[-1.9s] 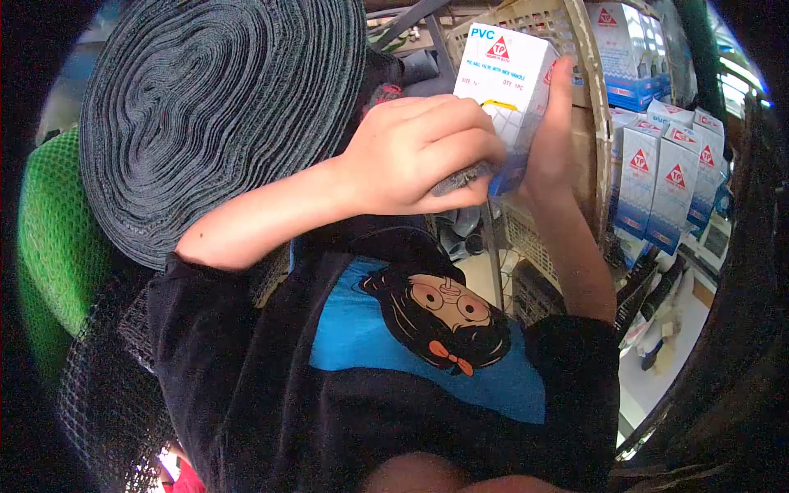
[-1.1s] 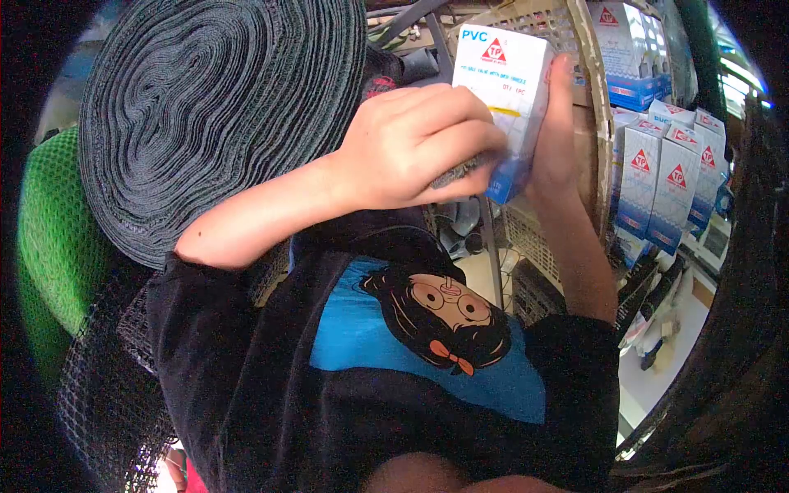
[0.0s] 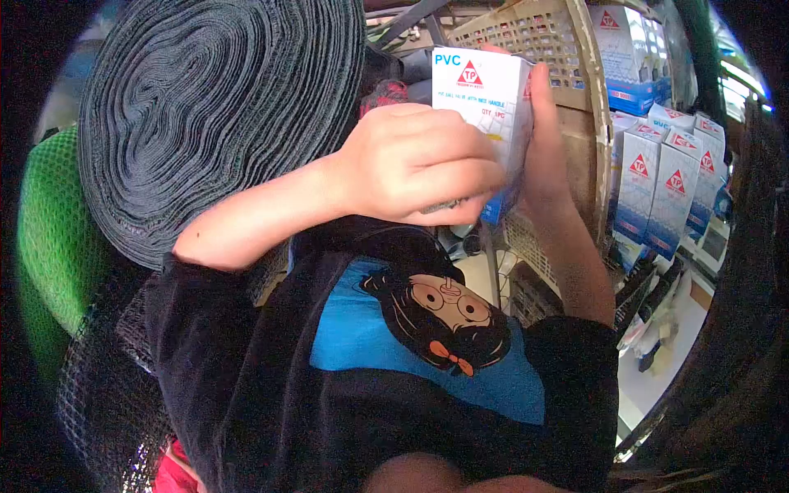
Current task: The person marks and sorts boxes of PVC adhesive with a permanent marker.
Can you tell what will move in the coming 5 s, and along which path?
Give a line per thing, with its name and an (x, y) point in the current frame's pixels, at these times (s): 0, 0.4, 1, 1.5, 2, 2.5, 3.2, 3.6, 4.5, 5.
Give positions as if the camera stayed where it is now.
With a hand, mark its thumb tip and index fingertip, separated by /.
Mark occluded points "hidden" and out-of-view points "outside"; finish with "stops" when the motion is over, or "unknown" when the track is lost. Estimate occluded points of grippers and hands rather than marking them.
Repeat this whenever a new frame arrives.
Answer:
white and blue PVC valve box: (483, 126) (489, 122) (494, 134) (493, 132) (492, 133) (493, 133) (506, 118) (494, 138) (506, 125) (515, 120)
gray and red cleaning rag: (446, 203) (445, 209) (434, 110) (415, 87) (434, 122) (441, 124) (457, 198) (431, 111) (433, 110) (447, 128)
left hand: (476, 182)/(490, 173) (474, 188)/(488, 182) (476, 103)/(467, 75) (449, 73)/(435, 45) (468, 111)/(467, 85) (472, 117)/(478, 92) (479, 193)/(491, 178) (461, 101)/(466, 80) (470, 98)/(465, 74) (464, 124)/(465, 104)
right hand: (543, 68)/(474, 52) (555, 65)/(484, 44) (560, 72)/(484, 47) (568, 78)/(494, 44) (534, 83)/(489, 54) (533, 80)/(489, 52) (569, 64)/(498, 49) (553, 64)/(480, 50) (583, 71)/(501, 45) (592, 76)/(507, 52)

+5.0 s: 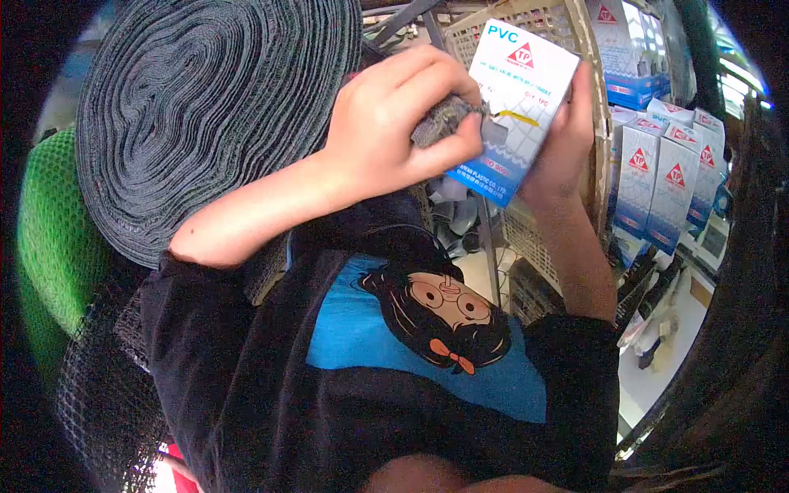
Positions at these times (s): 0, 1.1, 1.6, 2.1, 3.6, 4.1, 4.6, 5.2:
white and blue PVC valve box: (513, 113) (468, 150) (517, 98) (683, 343) hidden hidden hidden hidden
gray and red cleaning rag: (444, 121) (439, 106) (416, 102) (449, 159) (459, 149) (458, 130) stops
left hand: (461, 117)/(461, 97) (468, 93)/(467, 70) (479, 191)/(491, 186) (475, 148)/(494, 138) (478, 141)/(495, 134) (480, 125)/(487, 112) (484, 131)/(492, 112) (483, 133)/(490, 115)
right hand: (590, 69)/(504, 46) (480, 70)/(463, 84) (536, 55)/(534, 43) (695, 339)/(716, 327) (546, 205)/(546, 198) (634, 291)/(638, 300) (668, 72)/(687, 53) (590, 40)/(636, 18)

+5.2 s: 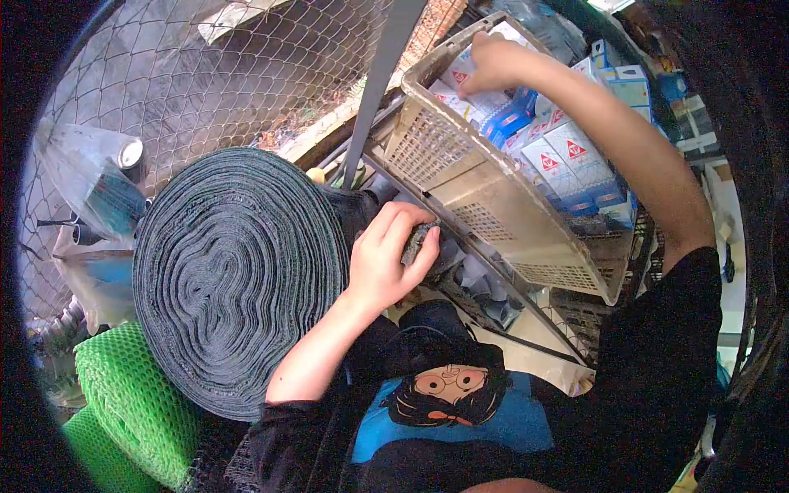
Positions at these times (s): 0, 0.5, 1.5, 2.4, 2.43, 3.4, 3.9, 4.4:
white and blue PVC valve box: (483, 94) (490, 93) (489, 57) (686, 272) (686, 296) outside outside (466, 342)
gray and red cleaning rag: (415, 243) (417, 243) (420, 244) (333, 264) (338, 284) hidden hidden (321, 464)
left hand: (430, 233)/(425, 220) (433, 232)/(426, 222) (433, 236)/(428, 225) (372, 241)/(342, 212) (336, 265)/(302, 237) (269, 425)/(243, 417) (268, 438)/(244, 433) (272, 452)/(245, 446)
right hand: (463, 103)/(481, 47) (470, 91)/(480, 48) (479, 40)/(509, 12) (722, 286)/(760, 218) (714, 321)/(756, 235) (564, 487)/(533, 484) outside (482, 294)/(403, 311)

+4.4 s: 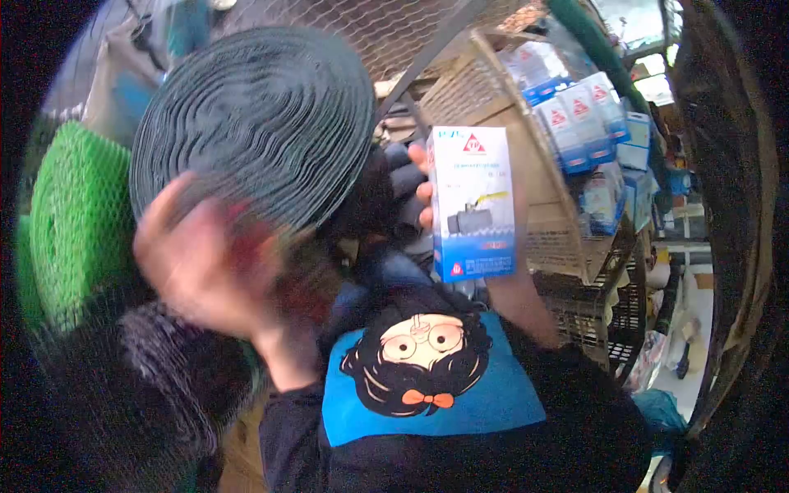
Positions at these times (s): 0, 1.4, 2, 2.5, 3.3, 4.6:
white and blue PVC valve box: (473, 203) (437, 177) (459, 195) (472, 204) (471, 222) (462, 225)
gray and red cleaning rag: (265, 253) (369, 175) (421, 172) (391, 208) (397, 219) (406, 238)
left hand: (228, 180)/(200, 163) (393, 154)/(383, 132) (434, 160)/(435, 132) (482, 236)/(489, 208) (488, 266)/(490, 241) (480, 279)/(487, 258)
right hand: (501, 153)/(431, 139) (466, 119)/(425, 112) (477, 128)/(434, 123) (499, 152)/(457, 145) (496, 167)/(451, 160) (490, 186)/(453, 188)

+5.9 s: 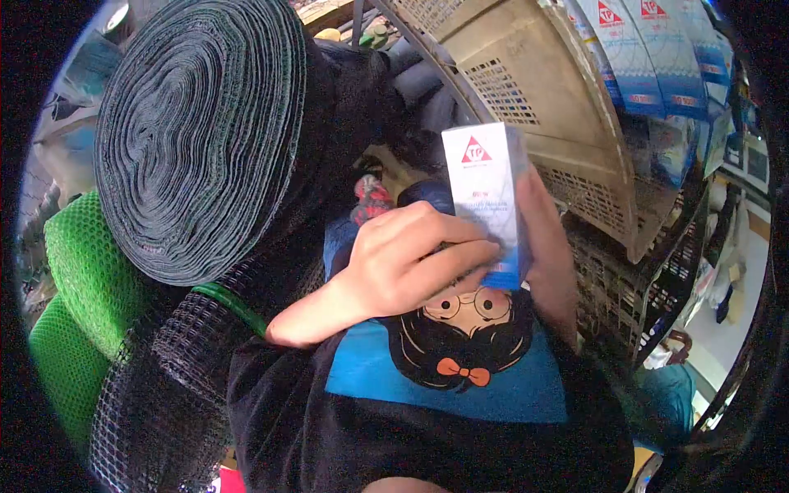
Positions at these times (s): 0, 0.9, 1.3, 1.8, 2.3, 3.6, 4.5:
white and blue PVC valve box: (487, 203) (504, 241) (485, 218) (488, 207) (463, 257) (462, 218) (438, 235)
gray and red cleaning rag: (372, 203) (429, 189) (415, 189) (375, 207) (367, 238) (393, 304) (383, 237)
left hand: (472, 265)/(485, 245) (464, 168)/(469, 144) (448, 169)/(450, 149) (442, 266)/(460, 250) (405, 223)/(395, 202) (424, 290)/(429, 279) (416, 215)/(414, 198)
right hand: (515, 179)/(490, 145) (549, 191)/(503, 148) (497, 193)/(506, 136) (527, 166)/(499, 142) (507, 195)/(432, 198) (522, 170)/(444, 161) (510, 181)/(429, 175)

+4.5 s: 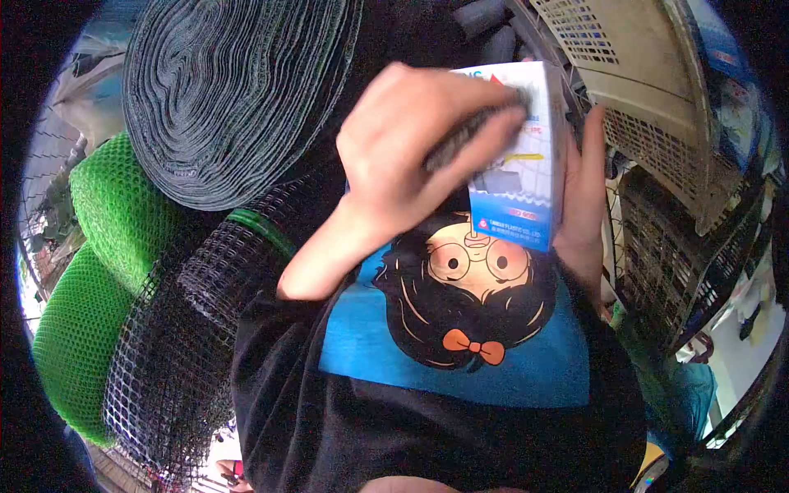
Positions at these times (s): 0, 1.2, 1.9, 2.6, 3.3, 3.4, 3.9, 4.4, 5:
white and blue PVC valve box: (513, 158) (541, 128) (529, 166) (502, 132) (529, 108) (568, 117) hidden hidden hidden
gray and red cleaning rag: (459, 139) (475, 207) (432, 124) (441, 205) (398, 186) (400, 134) (324, 122) (302, 135) (307, 132)
left hand: (500, 119)/(502, 94) (507, 195)/(514, 177) (474, 99)/(472, 65) (476, 199)/(483, 173) (440, 174)/(445, 149) (380, 113)/(374, 88) (251, 76)/(247, 66) (239, 91)/(241, 83) (244, 81)/(244, 73)
right hand: (597, 109)/(506, 89) (601, 93)/(533, 75) (592, 118)/(493, 99) (518, 98)/(505, 73) (558, 82)/(535, 61) (604, 91)/(571, 58) unknown

